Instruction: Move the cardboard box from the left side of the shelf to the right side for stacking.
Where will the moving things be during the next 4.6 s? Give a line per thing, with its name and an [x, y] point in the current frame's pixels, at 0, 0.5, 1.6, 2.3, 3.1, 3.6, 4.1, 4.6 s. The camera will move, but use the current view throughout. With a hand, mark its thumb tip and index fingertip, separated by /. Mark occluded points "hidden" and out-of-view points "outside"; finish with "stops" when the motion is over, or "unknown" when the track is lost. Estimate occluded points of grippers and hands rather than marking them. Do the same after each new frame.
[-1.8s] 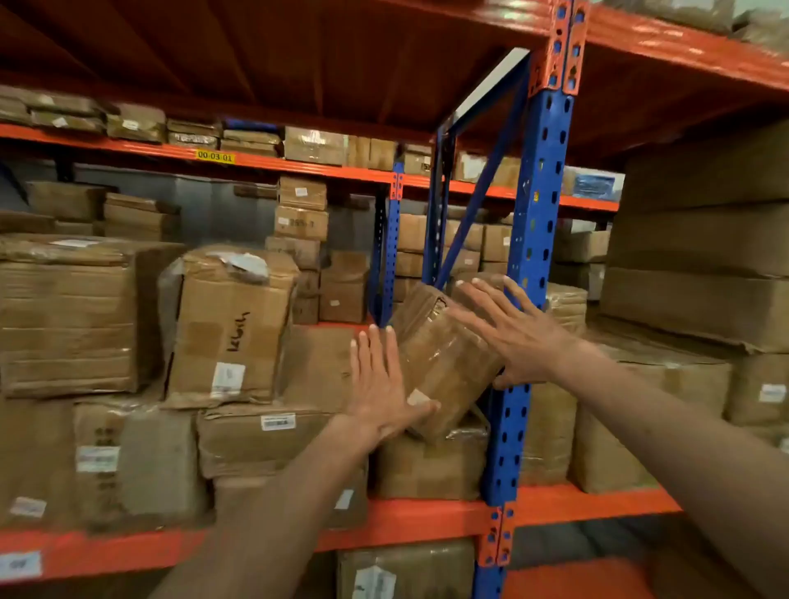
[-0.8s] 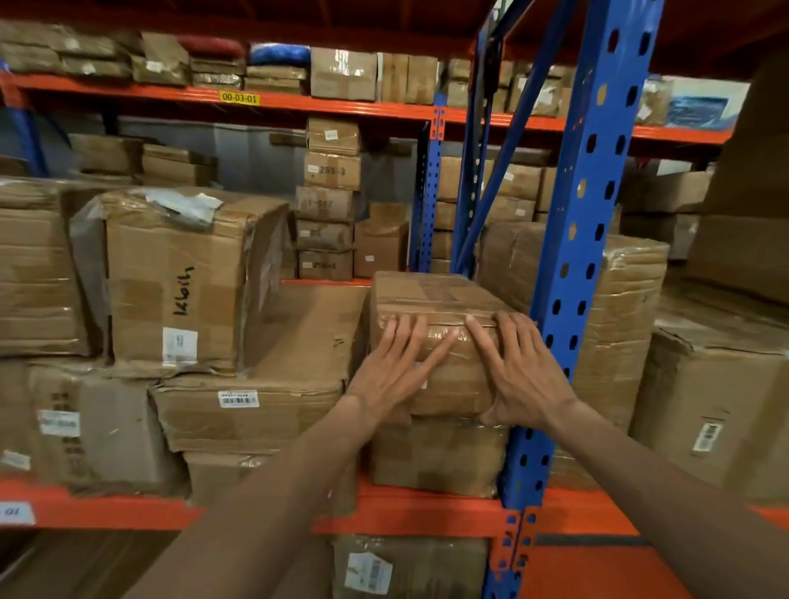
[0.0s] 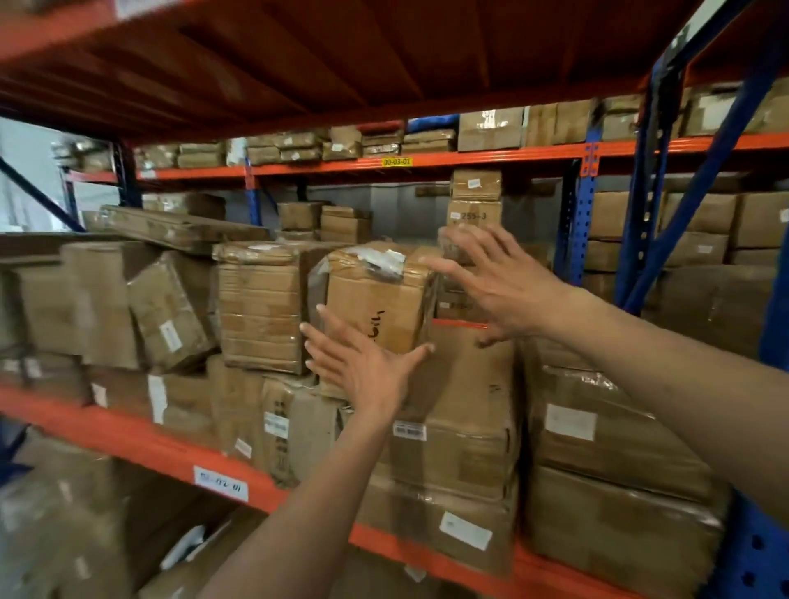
cardboard box marked 'lebih': [374, 311] [391, 319] [640, 322] [603, 315] [694, 294] stops
creased cardboard box with faint writing: [265, 306] [265, 306] [265, 306] [265, 306] [265, 306] [262, 298] [282, 298] [458, 349]
left hand: [433, 343]/[318, 310] [415, 375]/[316, 333] [585, 377]/[620, 255] [596, 377]/[627, 260] [302, 317]/[211, 285] [296, 339]/[211, 311] [298, 349]/[233, 290] [418, 420]/[423, 304]
right hand: [477, 342]/[424, 253] [412, 309]/[319, 293] [659, 386]/[675, 248] [664, 388]/[676, 255] [342, 303]/[286, 237] [295, 289]/[206, 277] [315, 307]/[250, 241] [471, 428]/[498, 306]

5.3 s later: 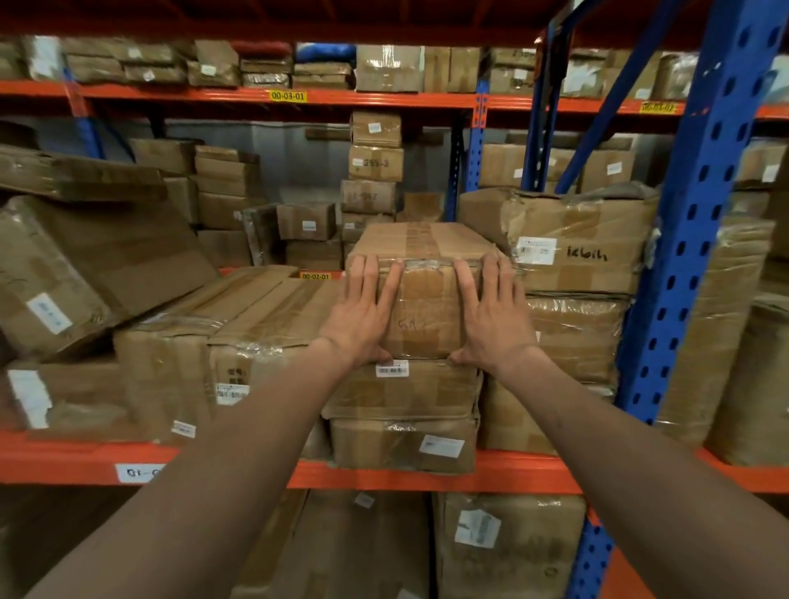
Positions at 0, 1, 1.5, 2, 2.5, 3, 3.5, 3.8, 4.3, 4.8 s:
long flat cardboard box marked 6492: [76, 175] [76, 175] [89, 184] [108, 158] [255, 149] [438, 228] [431, 232] [425, 230] [411, 229] [275, 214]
left hand: [396, 361]/[392, 255] [90, 189]/outside [49, 176]/[20, 147] outside [93, 103]/[95, 96] [389, 208]/[387, 201] [366, 202]/[376, 214] [361, 202]/[372, 211] [360, 204]/[370, 208] [92, 234]/[10, 219]
right hand: [445, 359]/[463, 254] [130, 233]/[184, 191] [91, 167]/[152, 156] [64, 151]/[89, 128] [225, 140]/[235, 118] [477, 228]/[489, 203] [491, 213]/[497, 214] [488, 212]/[496, 214] [475, 216]/[500, 209] [181, 183]/[192, 147]

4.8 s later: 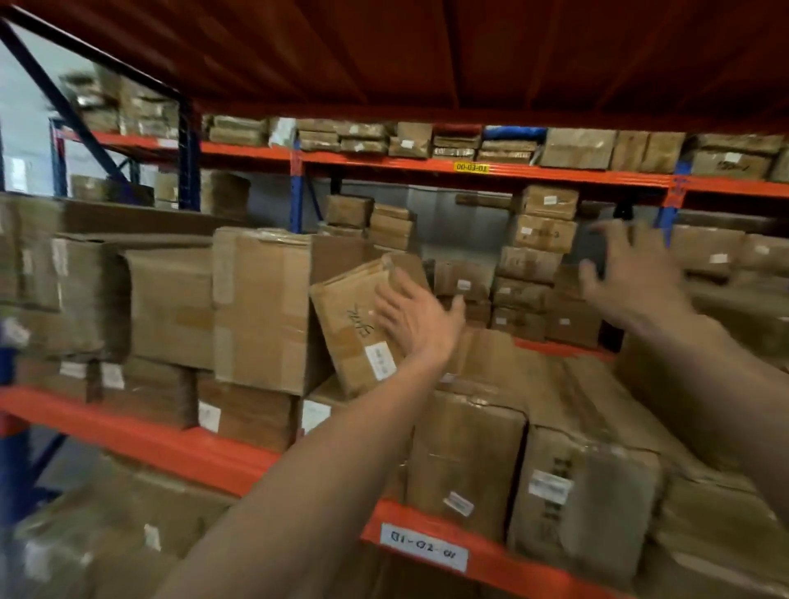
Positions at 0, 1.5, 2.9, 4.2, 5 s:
cardboard box marked 5472: [367, 324] [400, 313] [602, 368] [639, 368] [639, 368]
cardboard box marked 3503: [271, 309] [271, 309] [271, 309] [256, 301] [326, 315]
left hand: [459, 297]/[391, 274] [441, 352]/[351, 308] [590, 444]/[637, 351] [302, 330]/[214, 301] [309, 327]/[280, 278]
right hand: [588, 264]/[607, 230] [432, 304]/[345, 272] [634, 446]/[693, 339] [236, 277]/[251, 223] [357, 301]/[417, 289]

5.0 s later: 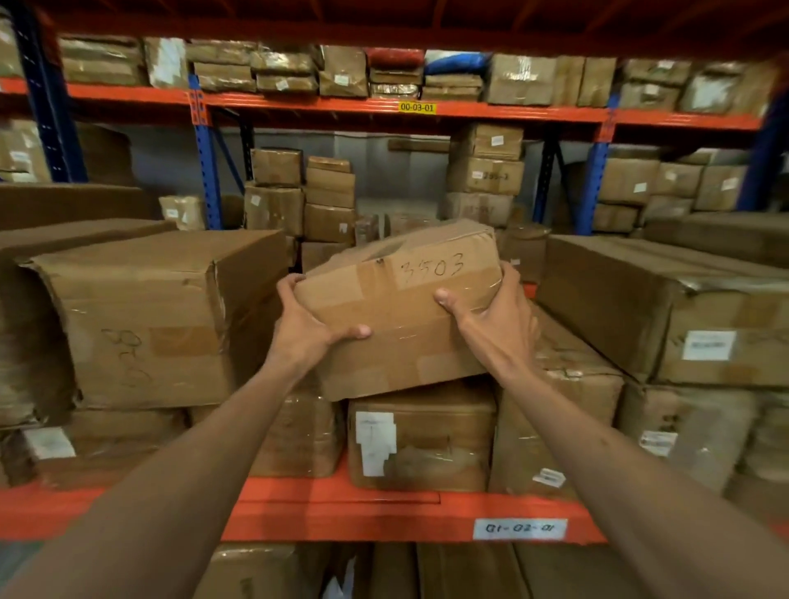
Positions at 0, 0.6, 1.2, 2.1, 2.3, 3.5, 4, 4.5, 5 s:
cardboard box marked 3503: [401, 311] [382, 335] [415, 330] [232, 310] stops
cardboard box marked 1028: [160, 315] [160, 315] [160, 315] [130, 324] [123, 324] [194, 315] [208, 315] [195, 316] [167, 315]
cardboard box with large barcode label: [31, 321] [31, 321] [31, 321] [31, 321] [31, 321] [31, 321] [31, 321] [31, 321] outside
left hand: [371, 330]/[304, 269] [345, 344]/[296, 284] [371, 333]/[329, 279] [199, 368]/[70, 371] [180, 370]/[68, 363] [188, 306]/[198, 243] [204, 318]/[204, 248] [107, 321]/[41, 259] [35, 386]/outside
right hand: [439, 288]/[498, 260] [420, 307]/[462, 263] [468, 293]/[482, 286] [211, 344]/[121, 254] [139, 339]/[71, 249] [257, 347]/[245, 238] [249, 346]/[269, 255] [181, 296]/[212, 229] outside

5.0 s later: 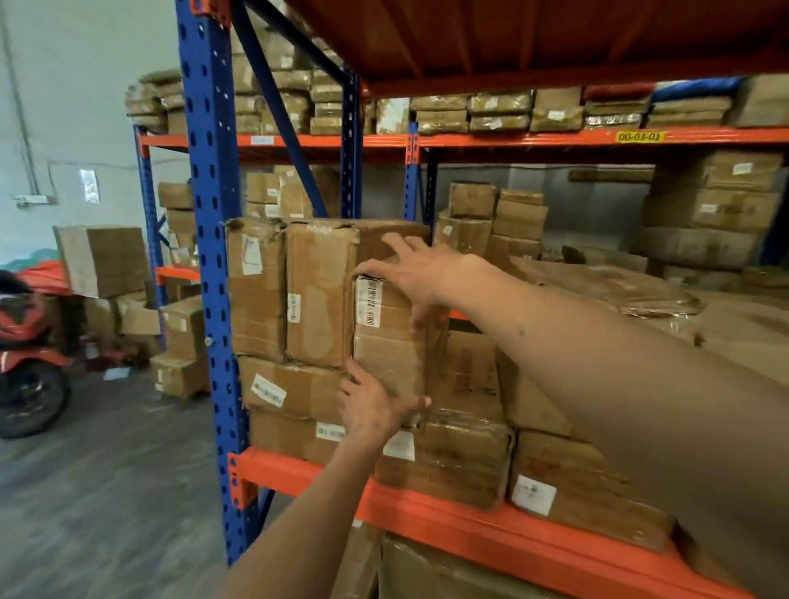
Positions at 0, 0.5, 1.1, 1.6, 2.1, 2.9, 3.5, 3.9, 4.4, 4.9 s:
cardboard box with large barcode label: [394, 340] [425, 325] [434, 361] [433, 359] [428, 380] stops
long cardboard box with small barcode label: [323, 290] [323, 290] [323, 290] [323, 290] [329, 283] [398, 267] [439, 309] [439, 308] [436, 306] [458, 303]
left hand: [431, 399]/[347, 363] [419, 409]/[385, 324] [393, 413]/[418, 341] [401, 411]/[414, 333] [351, 335]/[277, 300] [377, 331]/[351, 248] [392, 355]/[391, 252] [390, 353]/[398, 270] [388, 358]/[374, 267] [283, 317]/[218, 293]
right hand: [417, 331]/[358, 264] [434, 361]/[441, 269] [455, 407]/[456, 341] [452, 401]/[453, 341] [365, 278]/[319, 197] [430, 284]/[395, 200] [461, 368]/[495, 285] [462, 363]/[491, 281] [450, 356]/[490, 275] [291, 288]/[270, 223]

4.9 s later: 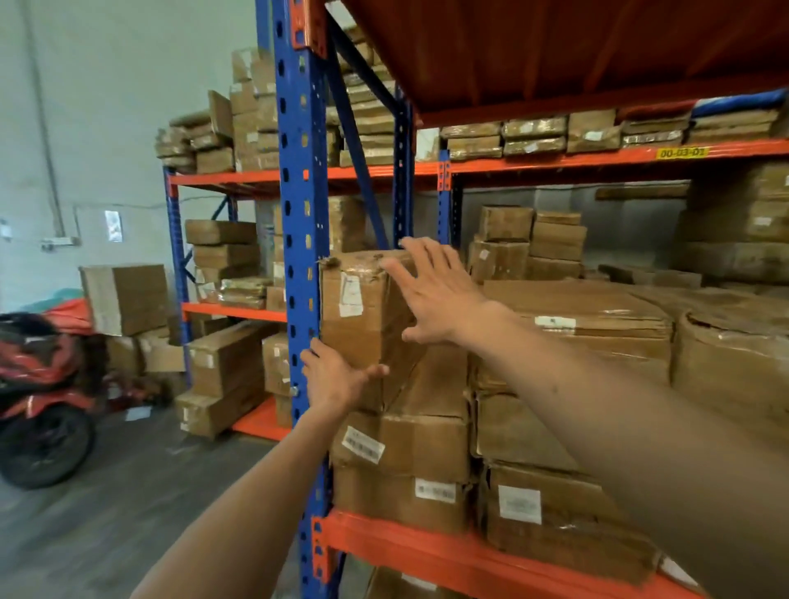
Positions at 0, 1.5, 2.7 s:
worn cardboard box with torn white label: [367, 324] [390, 330] [393, 358]
left hand: [387, 363]/[310, 338] [377, 405]/[370, 318] [357, 403]/[393, 335]
right hand: [404, 331]/[382, 260] [416, 366]/[411, 297] [419, 390]/[437, 344]

